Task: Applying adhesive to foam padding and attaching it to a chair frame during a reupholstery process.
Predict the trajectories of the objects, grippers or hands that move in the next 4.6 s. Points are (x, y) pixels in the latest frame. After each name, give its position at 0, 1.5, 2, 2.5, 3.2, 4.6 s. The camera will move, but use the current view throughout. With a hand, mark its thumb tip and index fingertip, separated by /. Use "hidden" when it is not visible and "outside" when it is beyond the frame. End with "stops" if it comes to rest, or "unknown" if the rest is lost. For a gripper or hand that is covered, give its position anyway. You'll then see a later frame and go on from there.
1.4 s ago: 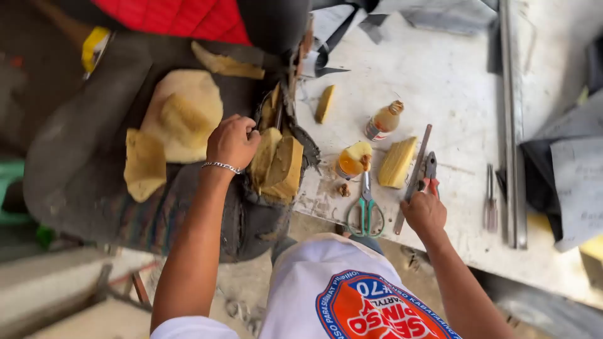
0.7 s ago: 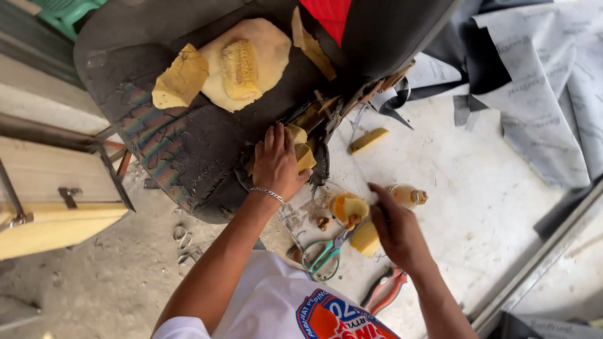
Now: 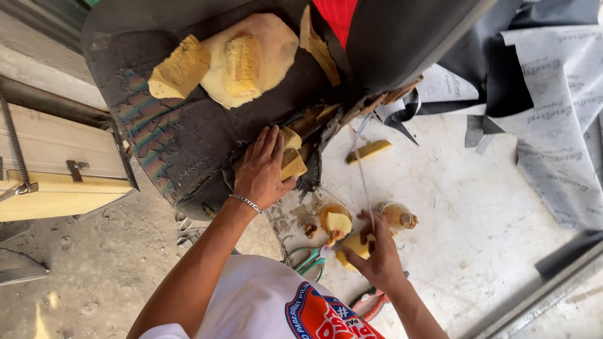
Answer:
hacksaw blade: (364, 184) (328, 188) (321, 183) (318, 180) (309, 167) (309, 163)
left hand: (297, 176)/(282, 133) (296, 178)/(280, 141) (297, 177)/(284, 142) (296, 176)/(285, 141) (297, 177)/(286, 146) (300, 182)/(288, 150)
right hand: (343, 249)/(361, 213) (345, 220)/(335, 190) (336, 212)/(325, 189) (333, 208)/(323, 184) (324, 195)/(314, 170) (320, 186)/(317, 174)

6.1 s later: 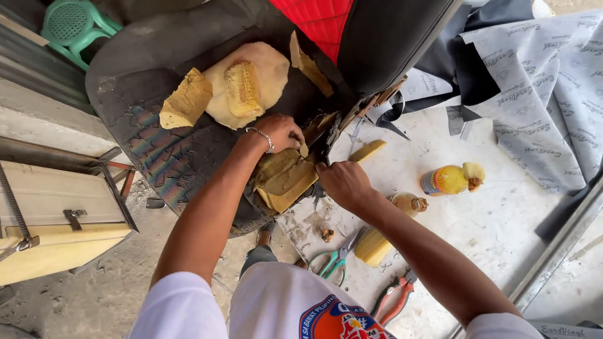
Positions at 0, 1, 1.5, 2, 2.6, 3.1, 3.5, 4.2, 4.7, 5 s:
hacksaw blade: (313, 162) (316, 164) (316, 189) (368, 217) (331, 212) stops
ridged yellow foam block: (243, 89) (243, 89) (243, 89) (243, 89) (243, 89) (243, 89) (243, 89) (243, 89) (248, 93) (274, 92)
small pale foam offcut: (301, 147) (297, 134) (307, 131) (345, 194) stops
left hand: (300, 145)/(303, 143) (297, 125)/(300, 124) (307, 122)/(311, 123) (343, 190)/(340, 183) (290, 160)/(303, 153) (291, 164)/(301, 154) (280, 169)/(297, 147) (276, 177)/(294, 153) (238, 92)/(254, 65) (290, 77)/(297, 70)
right hand: (330, 180)/(328, 179) (332, 182)/(336, 186) (321, 179)/(321, 174) (363, 229)/(368, 228) (294, 185)/(317, 173) (290, 174)/(317, 166) (288, 177)/(311, 166) (289, 173)/(314, 166) (269, 129)/(278, 119) (262, 103)/(288, 93)

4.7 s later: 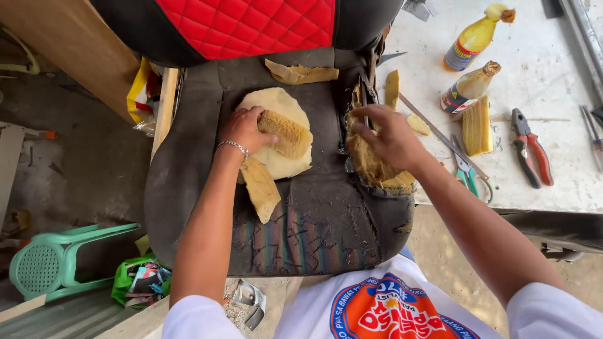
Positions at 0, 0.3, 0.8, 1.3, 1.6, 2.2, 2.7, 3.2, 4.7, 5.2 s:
ridged yellow foam block: (284, 134) (320, 101) (363, 100) (372, 86) (369, 83) (367, 93) (362, 88) (364, 102) (288, 163) (308, 157)
left hand: (277, 141)/(263, 112) (314, 81)/(313, 71) (352, 80)/(355, 74) (365, 82)/(363, 56) (372, 109)/(362, 109) (362, 95)/(357, 65) (370, 73)/(352, 56) (367, 98)/(355, 78) (269, 142)/(276, 135) (476, 131)/(475, 113)
right hand: (355, 124)/(348, 113) (329, 113)/(332, 90) (362, 104)/(380, 85) (378, 89)/(378, 66) (376, 83)/(379, 46) (376, 89)/(383, 50) (364, 105)/(381, 98) (377, 105)/(380, 103) (536, 60)/(534, 53) (482, 84)/(485, 67)

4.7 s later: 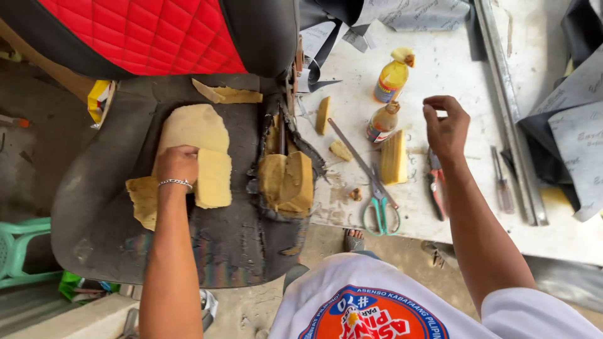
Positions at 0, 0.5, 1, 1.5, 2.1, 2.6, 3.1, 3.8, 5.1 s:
yellow adhesive bottle with blue Premium label: (391, 80) (391, 80) (393, 81) (436, 106) (250, 306) (208, 290) outside outside (382, 148)
glue-stained foam bottle stopper: (403, 57) (403, 57) (400, 56) (379, 152) outside hidden hidden hidden hidden
left hand: (192, 157)/(201, 150) (366, 167)/(369, 150) (356, 189)/(354, 183) (415, 179)/(384, 145) outside/(248, 289) (179, 335)/(202, 281) outside/(135, 338) outside (381, 125)/(383, 121)
right hand: (428, 106)/(426, 100) (385, 122)/(389, 107) (398, 74)/(393, 48) (482, 127)/(481, 125) outside/(316, 337) (360, 191)/(365, 188) (350, 147)/(355, 143) (348, 128)/(333, 125) (448, 160)/(435, 147)

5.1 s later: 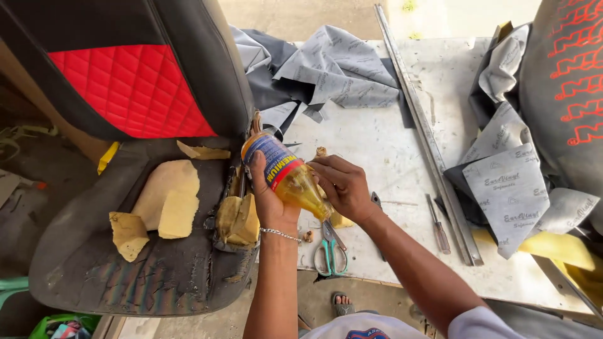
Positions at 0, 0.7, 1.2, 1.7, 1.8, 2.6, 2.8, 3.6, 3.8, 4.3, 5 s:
yellow adhesive bottle with blue Premium label: (285, 175) (341, 144) (367, 127) (360, 134) (362, 132) (372, 170) (359, 163) (63, 321) outside outside (2, 323)
narrow yellow foam wedge: hidden (393, 218) (362, 205) (378, 182) (367, 179) (384, 213) (377, 204) (218, 281) (180, 302) outside (234, 307)
left hand: (262, 151)/(277, 153) (344, 130)/(334, 128) (389, 134)/(354, 97) (373, 122)/(353, 114) (374, 122)/(355, 115) (345, 150)/(338, 131) (312, 153)/(334, 142) (54, 325)/(27, 311) outside outside outside
right hand: (313, 175)/(306, 168) (391, 221)/(385, 207) (368, 205)/(370, 194) (384, 176)/(372, 168) (372, 176)/(364, 167) (402, 207)/(379, 207) (387, 200)/(371, 203) (218, 291)/(208, 279) (171, 320)/(166, 299) outside (222, 314)/(223, 314)

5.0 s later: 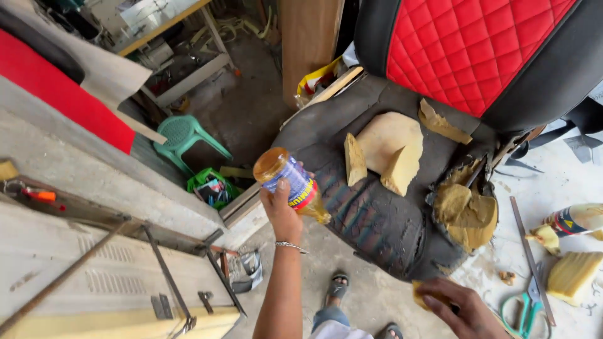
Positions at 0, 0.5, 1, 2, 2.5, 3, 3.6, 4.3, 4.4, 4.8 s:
yellow adhesive bottle with blue Premium label: (290, 184) (282, 118) (286, 102) (329, 85) (357, 62) (371, 39) (374, 34) (381, 32) (388, 31) (362, 98)
narrow yellow foam wedge: (424, 295) (449, 273) (442, 270) (427, 253) (426, 256) (427, 258) (428, 258) (427, 259) (427, 258) (451, 289)
left hand: (285, 181)/(278, 164) (273, 110)/(274, 101) (278, 91)/(278, 86) (323, 73)/(330, 62) (329, 39)/(358, 39) (365, 25)/(365, 11) (384, 36)/(370, 5) (380, 15)/outside (387, 16)/outside (348, 77)/(350, 66)
right hand: (426, 298)/(415, 294) (458, 266)/(448, 272) (437, 259)/(436, 267) (422, 243)/(420, 246) (421, 251)/(420, 252) (422, 253)/(421, 254) (423, 251)/(421, 255) (422, 254)/(420, 254) (420, 254)/(420, 255) (442, 285)/(438, 283)

